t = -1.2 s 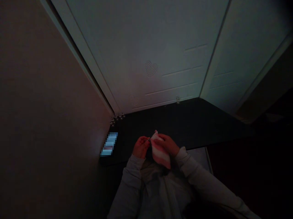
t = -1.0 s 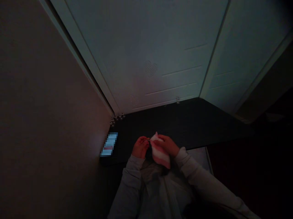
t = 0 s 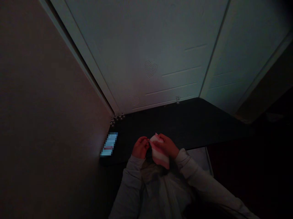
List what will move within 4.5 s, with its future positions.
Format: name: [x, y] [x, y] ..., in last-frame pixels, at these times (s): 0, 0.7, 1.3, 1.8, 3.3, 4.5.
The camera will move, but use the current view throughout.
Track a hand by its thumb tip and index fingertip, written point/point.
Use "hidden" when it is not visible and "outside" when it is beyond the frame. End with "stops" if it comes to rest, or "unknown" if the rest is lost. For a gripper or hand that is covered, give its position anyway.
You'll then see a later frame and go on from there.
left hand: [146, 140]/[145, 138] [146, 140]/[146, 138] [149, 141]/[147, 136] [149, 141]/[147, 137] [153, 144]/[150, 140] [148, 139]/[150, 141]
right hand: [155, 142]/[156, 141] [155, 141]/[155, 142] [158, 137]/[156, 138] [158, 139]/[155, 138] stops

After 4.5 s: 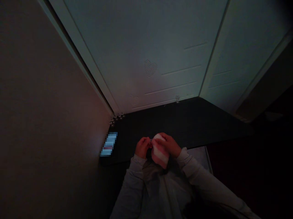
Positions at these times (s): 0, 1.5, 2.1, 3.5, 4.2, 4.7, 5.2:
left hand: [149, 138]/[150, 140] [150, 140]/[148, 136] [151, 140]/[151, 140] [151, 140]/[150, 136] [151, 140]/[150, 139] [150, 139]/[151, 139] [153, 143]/[151, 138]

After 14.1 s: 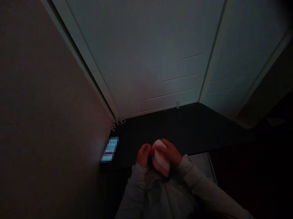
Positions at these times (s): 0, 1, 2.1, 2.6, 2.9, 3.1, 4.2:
left hand: [149, 145]/[151, 147] [150, 145]/[151, 147] [149, 146]/[151, 147] [150, 146]/[151, 146] [148, 145]/[150, 145] [143, 144]/[146, 144] [149, 147]/[148, 146]
right hand: [158, 147]/[156, 145] [158, 146]/[157, 146] [158, 147]/[157, 146] [159, 145]/[158, 145] [162, 141]/[160, 141] [167, 137]/[163, 135] [161, 142]/[161, 140]

